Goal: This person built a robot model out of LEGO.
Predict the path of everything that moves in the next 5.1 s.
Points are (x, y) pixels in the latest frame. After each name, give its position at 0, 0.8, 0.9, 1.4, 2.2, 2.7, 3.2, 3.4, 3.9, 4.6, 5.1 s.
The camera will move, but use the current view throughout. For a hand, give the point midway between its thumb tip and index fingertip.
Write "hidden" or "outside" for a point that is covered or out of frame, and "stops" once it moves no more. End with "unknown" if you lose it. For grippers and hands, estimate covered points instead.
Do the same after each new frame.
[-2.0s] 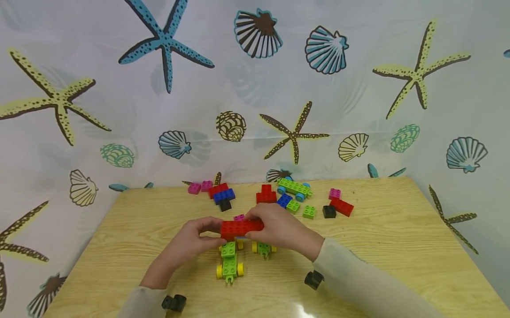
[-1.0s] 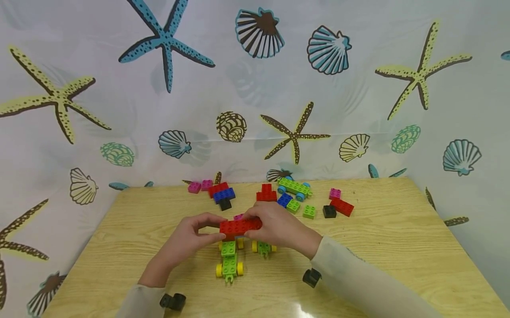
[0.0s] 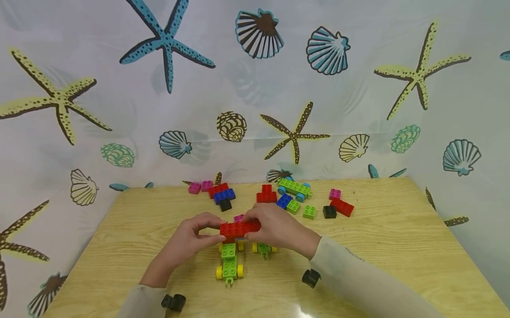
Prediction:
long red LEGO beam on green wheeled base: (236, 241) (235, 241) (235, 241) (236, 241) (232, 237) (230, 236) stops
green LEGO base with yellow wheels: (264, 246) (264, 246) (264, 246) (264, 246) (264, 238) (264, 235) (264, 235) (263, 236) (261, 240) (259, 245) (259, 244)
left hand: (217, 223) (217, 224) (217, 224) (216, 223) (210, 221) (209, 220) stops
right hand: (232, 223) (233, 223) (233, 223) (236, 222) (250, 211) (252, 201) (251, 206) (251, 207) (248, 211) stops

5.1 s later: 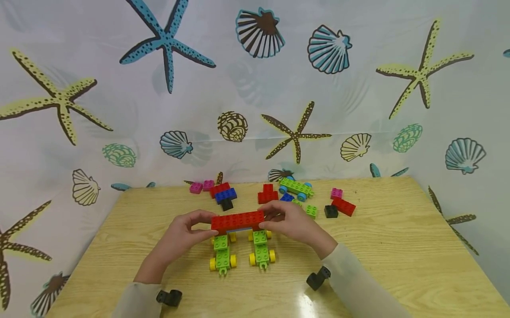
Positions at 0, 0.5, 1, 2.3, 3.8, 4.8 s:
long red LEGO beam on green wheeled base: (230, 234) (230, 234) (230, 234) (233, 237) (280, 232) (280, 233)
green LEGO base with yellow wheels: (261, 245) (261, 244) (261, 245) (263, 247) (309, 244) (309, 245)
left hand: (209, 218) (209, 217) (209, 216) (212, 218) (256, 213) (257, 214)
right hand: (245, 212) (247, 213) (246, 212) (249, 213) (292, 212) (310, 203)

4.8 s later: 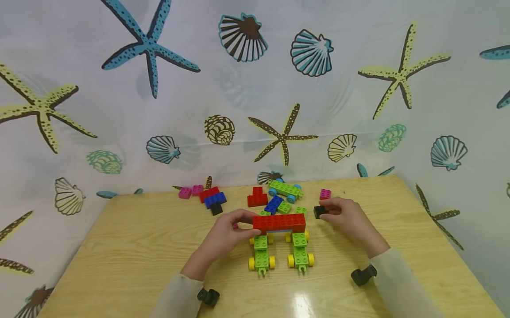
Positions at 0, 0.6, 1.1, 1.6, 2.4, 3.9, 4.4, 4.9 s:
small black LEGO brick: (320, 212) (319, 214) (318, 215) (317, 217) (318, 218) (309, 209) (307, 213) (305, 214)
right hand: (300, 204) (300, 206) (299, 207) (298, 211) (299, 213) (290, 203) (289, 209) (288, 210)

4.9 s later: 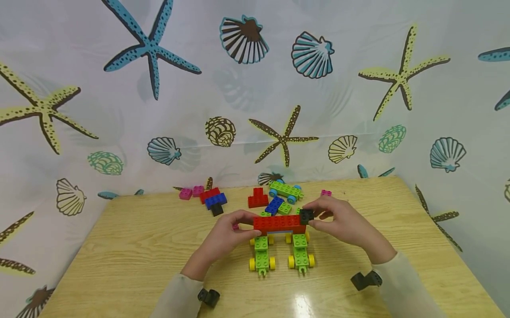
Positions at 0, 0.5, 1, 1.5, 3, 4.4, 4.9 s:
left hand: (247, 218) (247, 219) (247, 219) (247, 219) (249, 220) (207, 198) (208, 206)
right hand: (289, 211) (287, 212) (287, 213) (288, 214) (275, 214) stops

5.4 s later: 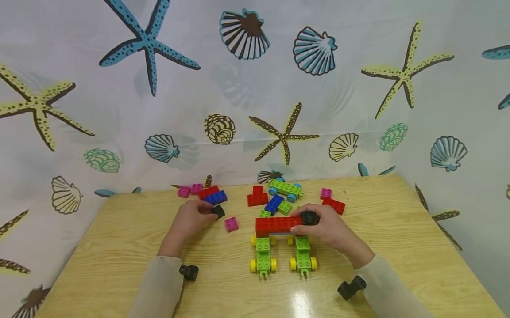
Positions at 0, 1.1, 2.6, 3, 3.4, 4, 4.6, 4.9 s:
small black LEGO brick: (218, 212) (217, 212) (240, 208) (249, 214) (253, 219) (255, 222) stops
left hand: (206, 207) (207, 206) (226, 202) (233, 207) (237, 212) (239, 216) stops

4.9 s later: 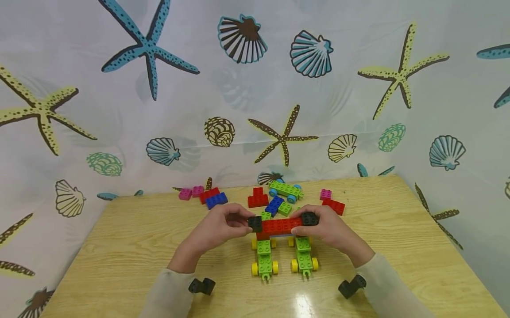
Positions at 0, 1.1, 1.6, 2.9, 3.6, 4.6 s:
right hand: (274, 218) (274, 218) (274, 217) (285, 214) stops

